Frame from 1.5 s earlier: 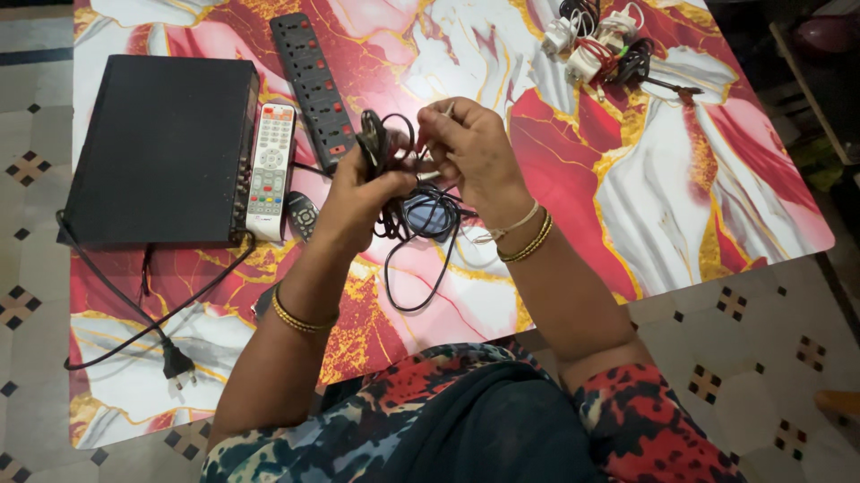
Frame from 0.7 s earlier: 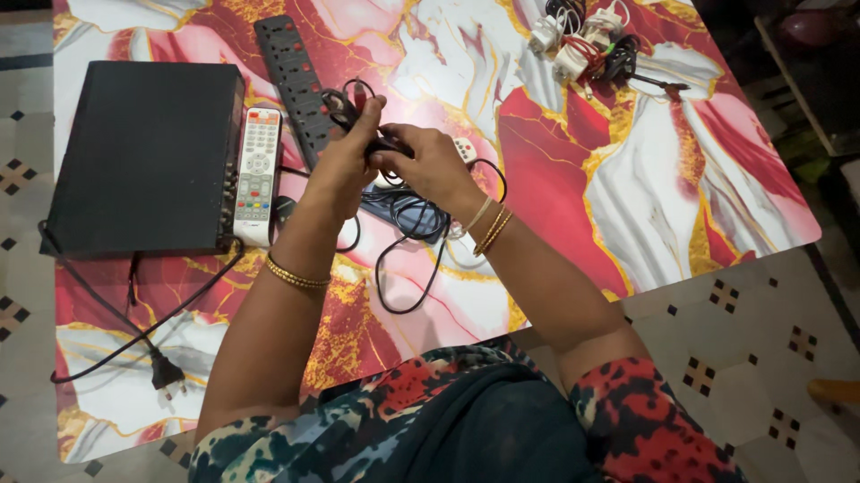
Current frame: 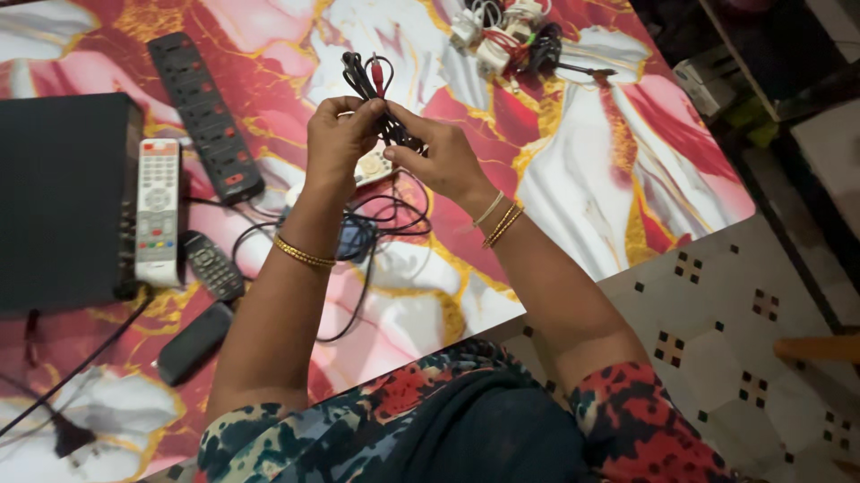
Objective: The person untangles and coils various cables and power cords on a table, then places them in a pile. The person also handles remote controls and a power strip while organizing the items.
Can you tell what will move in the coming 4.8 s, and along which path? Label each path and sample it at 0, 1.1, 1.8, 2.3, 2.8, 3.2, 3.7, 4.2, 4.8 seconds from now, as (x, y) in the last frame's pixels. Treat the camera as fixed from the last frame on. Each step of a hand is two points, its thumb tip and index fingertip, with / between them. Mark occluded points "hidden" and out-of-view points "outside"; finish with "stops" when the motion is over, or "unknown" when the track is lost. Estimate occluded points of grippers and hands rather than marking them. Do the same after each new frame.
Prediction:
coiled black cable with red plugs: (379, 105) (605, 42) (558, 51) (550, 53) stops
cream remote control: (371, 166) (371, 166) (371, 166) (371, 166) (371, 166) (371, 166) (371, 166) (308, 178) (291, 189)
left hand: (377, 103)/(365, 104) (551, 84)/(549, 65) (524, 98)/(514, 60) (486, 112)/(472, 70) (347, 147)/(322, 115) (270, 194)/(246, 171) (263, 212)/(259, 206) (287, 204)/(279, 186) (284, 196)/(272, 188)
right hand: (388, 155)/(389, 100) (593, 71)/(602, 46) (559, 80)/(570, 50) (510, 77)/(507, 64) (380, 121)/(374, 104) (322, 160)/(313, 143) (310, 190)/(306, 177) (334, 186)/(313, 172) (314, 203)/(304, 172)

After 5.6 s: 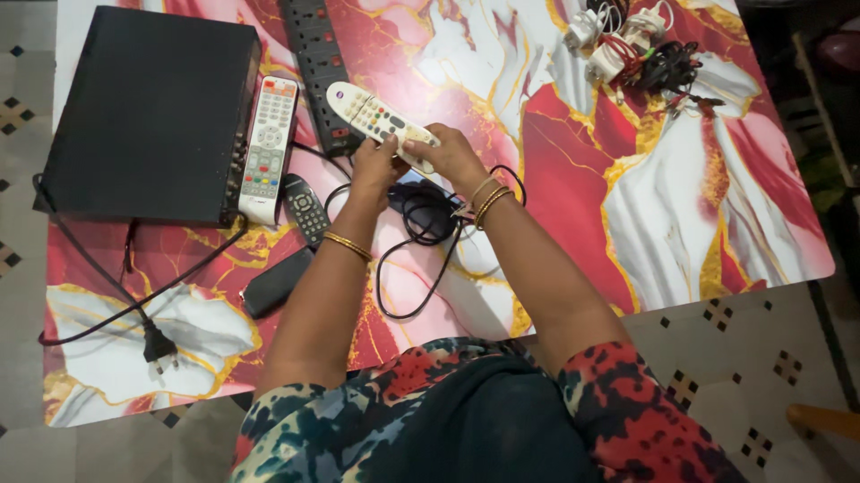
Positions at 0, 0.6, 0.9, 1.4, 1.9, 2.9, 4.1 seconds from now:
cream remote control: (382, 125) (447, 101) (473, 89) (512, 78) (540, 69) (561, 56) (551, 39)
left hand: (391, 136)/(396, 137) (446, 122)/(450, 115) (465, 112)/(467, 101) (499, 102)/(498, 90) (520, 97)/(520, 86) (533, 84)/(530, 77) (532, 77)/(519, 62)
right hand: (408, 146)/(413, 144) (468, 128)/(460, 126) (486, 122)/(478, 120) (518, 115)/(512, 113) (542, 108)/(533, 106) (564, 91)/(555, 85) (528, 110)/(534, 78)

